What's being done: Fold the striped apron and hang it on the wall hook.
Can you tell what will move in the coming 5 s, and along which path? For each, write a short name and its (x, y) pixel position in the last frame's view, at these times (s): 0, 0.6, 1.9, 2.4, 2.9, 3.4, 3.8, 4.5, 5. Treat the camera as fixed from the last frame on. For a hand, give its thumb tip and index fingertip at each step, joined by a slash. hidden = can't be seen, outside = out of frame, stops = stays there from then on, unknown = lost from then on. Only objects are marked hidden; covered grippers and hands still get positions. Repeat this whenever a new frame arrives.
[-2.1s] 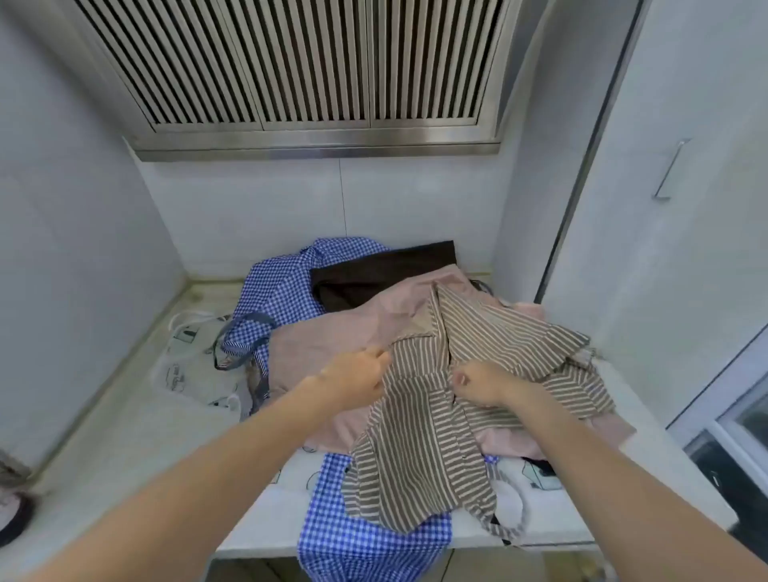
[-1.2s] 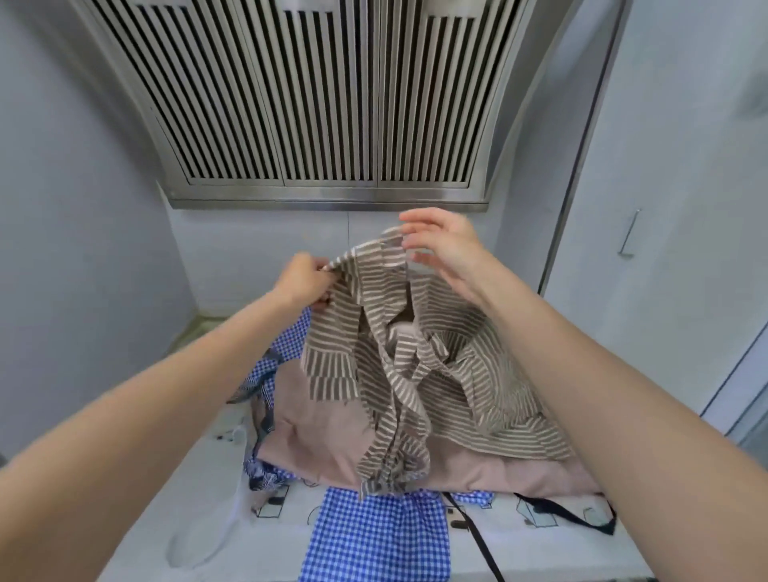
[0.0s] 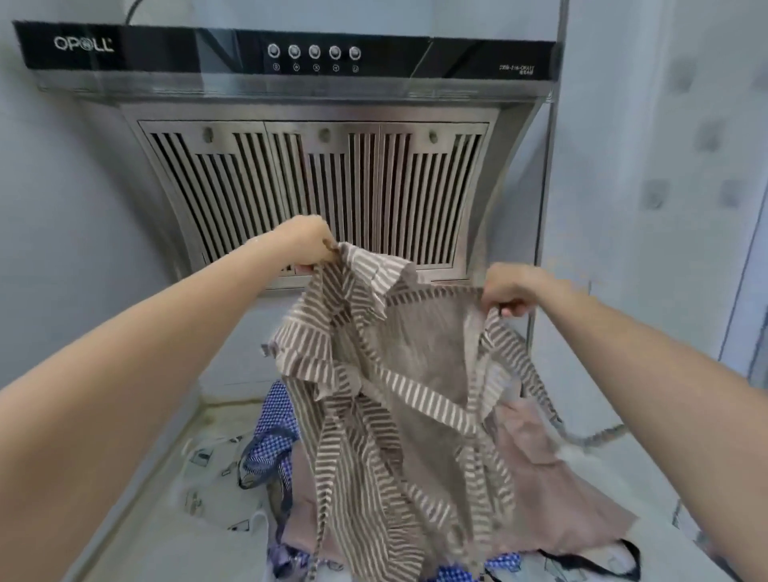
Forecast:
brown and white striped apron: (396, 396) (468, 353) (393, 460) (377, 466) (401, 495) (377, 455) (393, 521) (401, 528) (392, 528)
left hand: (334, 250)/(321, 265) (367, 290)/(363, 303) (218, 435)/(214, 440) (326, 554)/(334, 498) outside (317, 486)/(312, 493) (313, 522)/(315, 526) (343, 524)/(358, 506) (307, 535)/(331, 523)
right hand: (492, 308)/(493, 306) (448, 204)/(442, 198) (330, 386)/(322, 387) (350, 516)/(350, 515) outside (493, 474)/(482, 469) (502, 549)/(509, 548) (476, 511)/(487, 516) (473, 540)/(455, 516)

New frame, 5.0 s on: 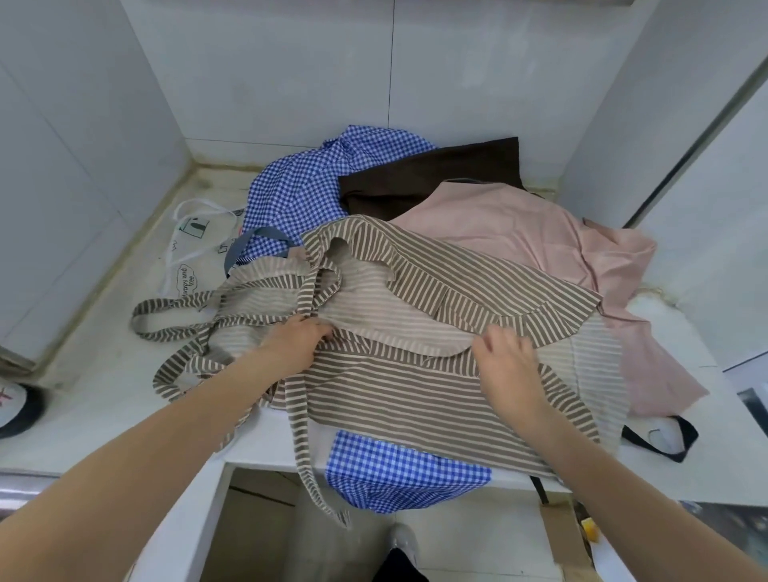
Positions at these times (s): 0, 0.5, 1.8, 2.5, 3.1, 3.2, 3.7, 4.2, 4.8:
brown and white striped apron: (402, 354) (389, 348) (403, 354) (407, 351) (417, 313) (412, 310) (417, 349) (408, 363) (412, 328)
left hand: (302, 341)/(332, 331) (292, 331)/(305, 323) (326, 359)/(355, 339) (360, 290)/(364, 238) (307, 167)/(305, 167) (299, 138)/(305, 138) (283, 270)/(309, 256) (298, 270)/(297, 260) (325, 215)/(322, 205)
right hand: (497, 387)/(482, 359) (411, 353)/(414, 317) (480, 390)/(462, 368) (485, 339)/(476, 319) (568, 175)/(569, 177) (573, 179)/(573, 183) (572, 268)/(578, 269) (571, 293)/(566, 297) (458, 291)/(453, 295)

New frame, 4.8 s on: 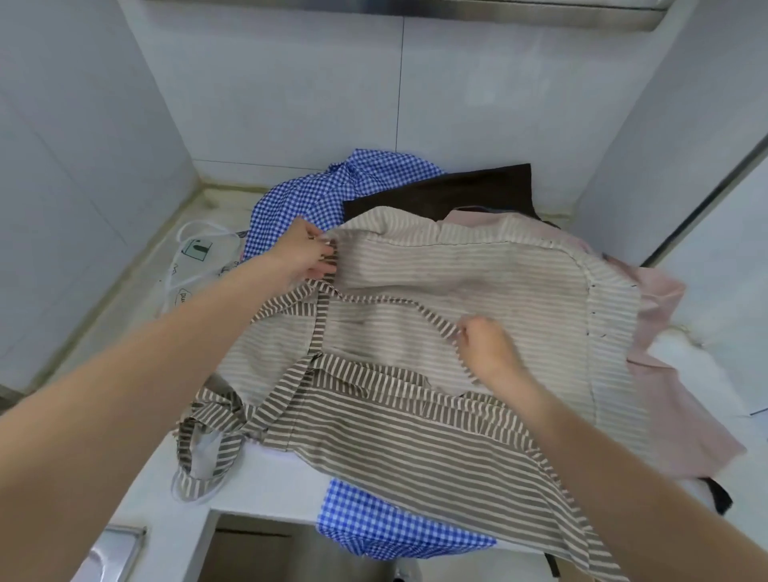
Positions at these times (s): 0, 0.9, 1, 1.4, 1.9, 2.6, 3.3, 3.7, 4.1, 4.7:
brown and white striped apron: (414, 366) (413, 386) (413, 385) (404, 396) (414, 410) (416, 386) (420, 387) (411, 402) (409, 395) (418, 392)
left hand: (325, 246)/(321, 235) (338, 339)/(328, 323) (334, 340)/(327, 325) (314, 350)/(313, 330) (345, 352)/(322, 351) (327, 286)/(323, 279) (314, 393)/(322, 377) (327, 380)/(334, 359) (330, 354)/(320, 366) (348, 308)/(366, 274)
right hand: (465, 327)/(459, 330) (489, 306)/(442, 259) (461, 291)/(414, 258) (530, 323)/(517, 312) (498, 392)/(496, 389) (522, 305)/(518, 296) (354, 405)/(350, 398) (419, 363)/(431, 386) (535, 389)/(557, 396) (524, 329)/(527, 301)

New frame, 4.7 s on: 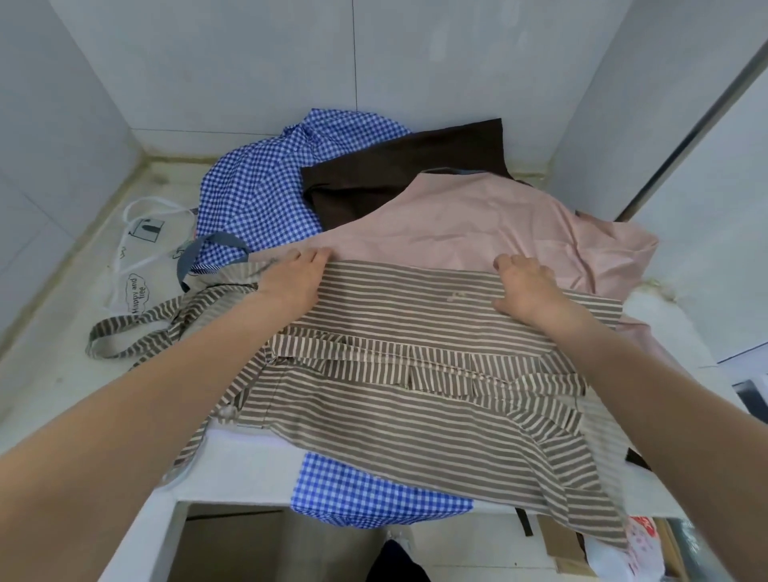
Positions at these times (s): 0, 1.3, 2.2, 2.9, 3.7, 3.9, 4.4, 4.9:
brown and white striped apron: (390, 366) (372, 419) (364, 413) (363, 408) (377, 421) (377, 417) (372, 410) (378, 414)
left hand: (311, 283)/(329, 246) (344, 444)/(351, 396) (511, 404)/(511, 416) (519, 439)/(518, 450) (539, 492)/(519, 473) (541, 493)/(524, 479) (522, 497)/(554, 417) (433, 410)/(448, 367)
right hand: (496, 295)/(499, 265) (497, 492)/(490, 493) (617, 462)/(621, 478) (599, 479)/(610, 487) (580, 425)/(601, 423) (636, 452)/(644, 457) (625, 452)/(607, 416) (502, 384)/(482, 361)

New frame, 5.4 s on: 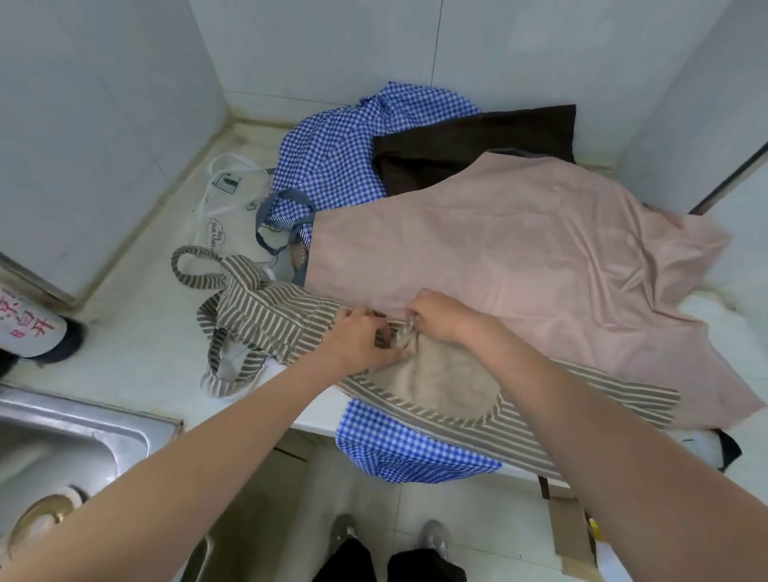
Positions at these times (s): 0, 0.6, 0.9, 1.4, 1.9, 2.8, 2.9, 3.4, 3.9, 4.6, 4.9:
brown and white striped apron: (402, 372) (400, 366) (397, 362) (391, 364) (360, 366) (325, 351) (324, 351) (335, 342) (363, 230) (390, 245) (381, 252)
left hand: (403, 348)/(387, 336) (427, 312)/(413, 305) (382, 301)/(381, 294) (277, 335)/(278, 367) (229, 301)/(239, 298) (170, 276)/(195, 298) (175, 281)/(219, 332) (227, 260)/(232, 262) (291, 12)/(276, 2) (358, 256)/(350, 265) (339, 275)/(334, 285)
right hand: (411, 318)/(404, 316) (434, 346)/(445, 340) (452, 353)/(452, 335) (346, 329)/(366, 309) (281, 303)/(278, 278) (216, 264)/(225, 256) (221, 258)/(218, 249) (275, 285)/(283, 264) (350, 181)/(358, 166) (426, 235)/(429, 247) (409, 255)/(420, 260)

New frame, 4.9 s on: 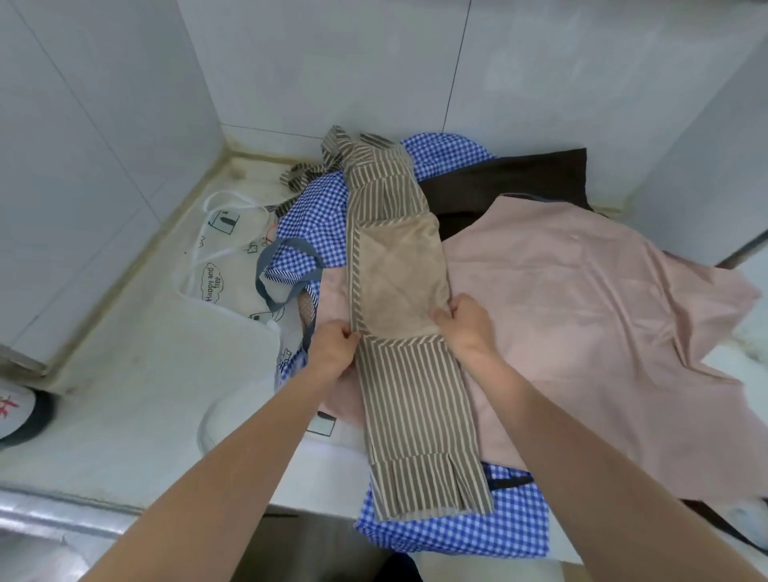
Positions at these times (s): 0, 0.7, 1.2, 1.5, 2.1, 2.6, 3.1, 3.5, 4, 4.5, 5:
brown and white striped apron: (402, 306) (396, 313) (396, 325) (396, 329) (393, 309) (389, 298) (389, 290) (387, 277) (379, 334) stops
left hand: (355, 330)/(351, 344) (356, 416)/(346, 364) (355, 463)/(342, 478) (346, 474)/(340, 448) (355, 471)/(342, 458) (416, 468)/(411, 417) (386, 452)/(388, 396) (356, 379)/(346, 361) (344, 432)/(337, 439) (425, 474)/(412, 407) (400, 492)/(394, 416)
right hand: (431, 309)/(444, 314) (413, 399)/(432, 396) (438, 446)/(455, 445) (475, 469)/(437, 435) (437, 411)/(442, 437) (432, 388)/(440, 407) (410, 441)/(414, 378) (425, 378)/(425, 364) (437, 421)/(438, 441) (436, 433)/(438, 421) (430, 467)/(419, 401)

